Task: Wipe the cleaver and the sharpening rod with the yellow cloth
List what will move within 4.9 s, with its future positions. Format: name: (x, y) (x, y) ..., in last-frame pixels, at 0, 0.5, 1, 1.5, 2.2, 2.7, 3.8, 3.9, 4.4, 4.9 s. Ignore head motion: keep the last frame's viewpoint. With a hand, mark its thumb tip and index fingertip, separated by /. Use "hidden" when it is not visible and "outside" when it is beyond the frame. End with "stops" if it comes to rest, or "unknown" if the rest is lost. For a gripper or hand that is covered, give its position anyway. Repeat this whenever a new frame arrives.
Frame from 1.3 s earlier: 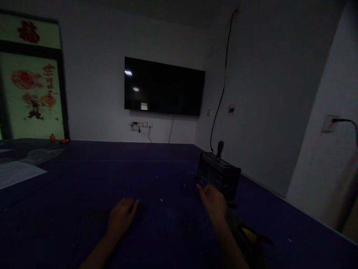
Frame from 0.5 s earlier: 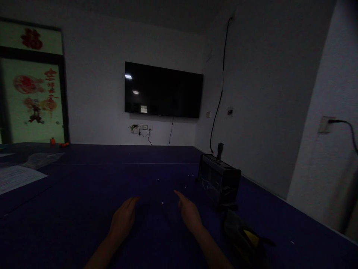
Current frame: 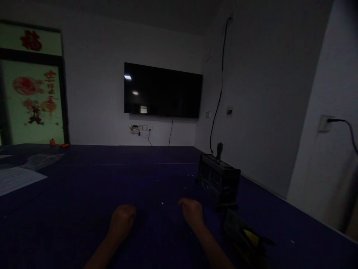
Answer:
black knife holder: (218, 181) (218, 181) (219, 179) (213, 178) (205, 177) (184, 180) (149, 169) (145, 169) (105, 182) (96, 186)
steel cleaver: hidden hidden hidden hidden hidden (186, 153) (152, 150) (149, 150) (115, 149) (108, 152)
left hand: (128, 215)/(133, 220) (127, 216)/(135, 218) (128, 215)/(135, 217) (128, 215)/(136, 216) (128, 215)/(136, 216) (137, 210)/(144, 206) (160, 174)/(139, 166) (155, 173)/(134, 165) (113, 176)/(90, 166) (98, 182)/(76, 171)
right hand: (186, 205)/(177, 206) (201, 196)/(195, 191) (215, 188)/(241, 188) unknown

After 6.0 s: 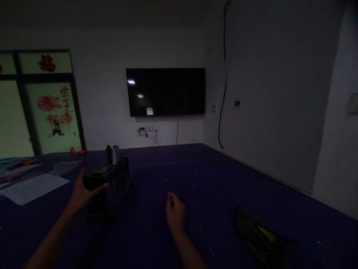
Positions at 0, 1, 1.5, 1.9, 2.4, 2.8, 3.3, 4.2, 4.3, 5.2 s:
steel cleaver: (116, 155) (118, 150) (119, 148) (141, 147) (152, 195) (155, 186) (146, 194) (160, 198) (160, 199) (163, 189)
yellow and gray cloth: (262, 235) (262, 235) (262, 235) (262, 235) (262, 235) (262, 235) (262, 235) (195, 191) (191, 199) (164, 210)
right hand: (170, 198)/(167, 194) (170, 198)/(166, 195) (168, 199)/(163, 196) (177, 189)/(166, 193) (163, 209)/(164, 222) (161, 217)/(158, 222) (180, 202)/(180, 202) (203, 187)/(204, 183) (198, 187)/(197, 189) (156, 236)/(149, 213)

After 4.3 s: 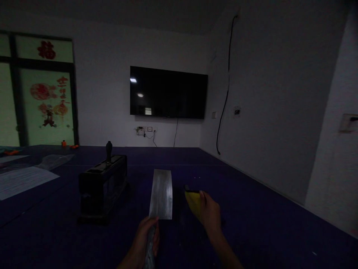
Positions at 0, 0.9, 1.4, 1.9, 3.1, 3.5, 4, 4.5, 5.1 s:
steel cleaver: (161, 202) (165, 191) (166, 186) (161, 198) (167, 203) (166, 206) (165, 203) (177, 188) (174, 220)
yellow and gray cloth: (195, 204) (169, 214) (170, 209) (173, 210) (177, 200) (177, 197) (176, 201) (171, 210) (193, 198)
right hand: (200, 192)/(197, 193) (156, 241)/(150, 216) (170, 229)/(154, 211) (175, 216)/(162, 201) (165, 220)/(166, 196) (178, 212)/(168, 195) (178, 215)/(170, 197) (160, 230)/(156, 208) (179, 206)/(187, 188)

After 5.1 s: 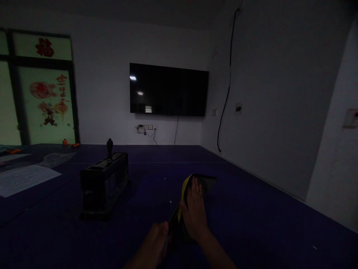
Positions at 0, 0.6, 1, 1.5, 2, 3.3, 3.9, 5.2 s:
steel cleaver: (176, 215) (172, 201) (163, 195) (161, 194) (159, 192) (158, 184) (170, 195) (167, 189)
yellow and gray cloth: (194, 194) (186, 198) (176, 202) (177, 202) (177, 205) (173, 213) (179, 223) (173, 210)
left hand: (165, 223)/(170, 242) (158, 212)/(166, 229) (152, 204)/(162, 226) (152, 202)/(164, 218) (149, 201)/(161, 217) (153, 206)/(146, 207) (171, 223)/(165, 228) (168, 228)/(170, 219)
right hand: (180, 202)/(188, 184) (178, 201)/(185, 183) (172, 209)/(171, 191) (173, 211)/(172, 191) (172, 210)/(173, 192) (177, 197)/(167, 201) (178, 199)/(175, 198) (157, 239)/(151, 210)

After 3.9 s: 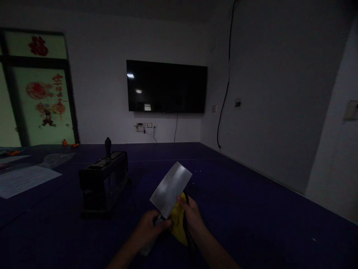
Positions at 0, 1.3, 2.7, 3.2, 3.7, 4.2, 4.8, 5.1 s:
steel cleaver: (169, 192) (167, 186) (171, 203) (172, 203) (169, 201) (166, 194) (163, 187) (163, 186)
yellow and gray cloth: (179, 220) (172, 207) (195, 189) (196, 189) (189, 192) (181, 196) (172, 206) (170, 205)
left hand: (171, 220)/(165, 224) (168, 224)/(170, 216) (174, 231)/(172, 230) (176, 232)/(174, 229) (175, 228)/(173, 227) (173, 228)/(172, 226) (169, 221)/(165, 209) unknown
right hand: (178, 196)/(175, 195) (157, 236)/(150, 208) (182, 193)/(182, 176) (184, 192)/(186, 175) (175, 201)/(175, 182) (167, 211)/(164, 192) (158, 229)/(150, 211) (158, 230)/(150, 212)

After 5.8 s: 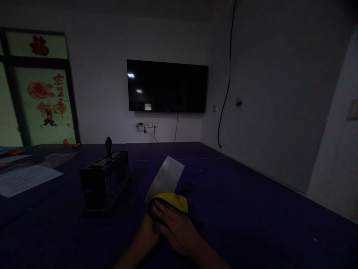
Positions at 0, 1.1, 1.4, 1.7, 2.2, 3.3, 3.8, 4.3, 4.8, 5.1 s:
steel cleaver: (164, 183) (168, 204) (171, 205) (173, 203) (172, 199) (169, 194) (164, 191) (157, 187) (149, 185) (150, 185)
yellow and gray cloth: (171, 205) (190, 195) (194, 192) (198, 192) (198, 193) (192, 195) (186, 198) (180, 201) (174, 205) (174, 205)
left hand: (164, 222)/(165, 203) (164, 233)/(166, 227) (166, 234)/(166, 229) (167, 236)/(166, 229) (168, 235)/(167, 228) (174, 229)/(169, 224) (173, 224)/(168, 222) (170, 216)/(163, 219) (164, 213)/(160, 215) (163, 215)/(160, 215)
right hand: (159, 231)/(152, 208) (173, 205)/(172, 185) (181, 197)/(185, 178) (187, 191)/(196, 174) (189, 190)/(198, 174) (183, 194)/(191, 176) (176, 202)/(180, 182) (167, 214)/(163, 193) (162, 224)/(155, 203) (162, 223)/(155, 203)

